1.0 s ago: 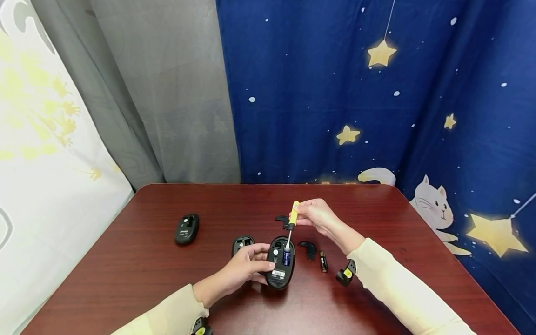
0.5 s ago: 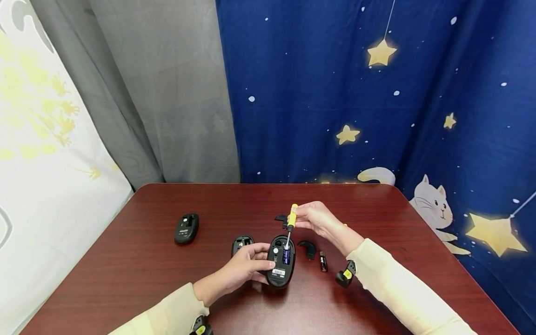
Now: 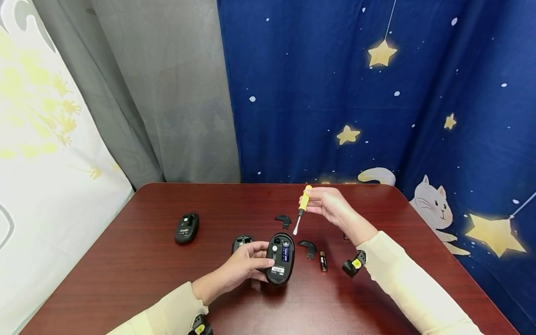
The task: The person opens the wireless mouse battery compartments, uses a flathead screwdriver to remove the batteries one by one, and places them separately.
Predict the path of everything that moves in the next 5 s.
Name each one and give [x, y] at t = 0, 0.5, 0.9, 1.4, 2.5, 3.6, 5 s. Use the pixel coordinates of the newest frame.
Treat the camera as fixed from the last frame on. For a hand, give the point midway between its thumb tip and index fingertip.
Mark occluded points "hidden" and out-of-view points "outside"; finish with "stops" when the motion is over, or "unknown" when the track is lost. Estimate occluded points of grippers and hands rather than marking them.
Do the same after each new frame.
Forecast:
yellow-handled flathead screwdriver: [302, 208] [322, 201] [326, 206] [324, 217] [323, 219] [320, 210] [320, 210]
right hand: [300, 193] [319, 185] [320, 193] [318, 204] [317, 208] [316, 198] [283, 246]

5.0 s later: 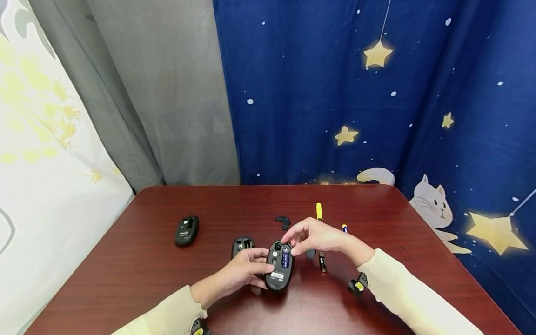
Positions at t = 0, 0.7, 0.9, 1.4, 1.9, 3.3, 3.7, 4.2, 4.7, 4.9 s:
black wireless mouse: [280, 265] [279, 268] [279, 269] [278, 267] [267, 260] [209, 257] [203, 264] stops
blue AA battery: [286, 259] [285, 262] [286, 260] [287, 247] [300, 233] [338, 246] [338, 253] stops
left hand: [270, 263] [271, 267] [271, 267] [270, 265] [258, 257] [198, 255] [194, 261] [193, 263] [192, 262] [189, 262]
right hand: [282, 250] [281, 258] [281, 256] [284, 241] [295, 224] [332, 241] [331, 250] [331, 253] stops

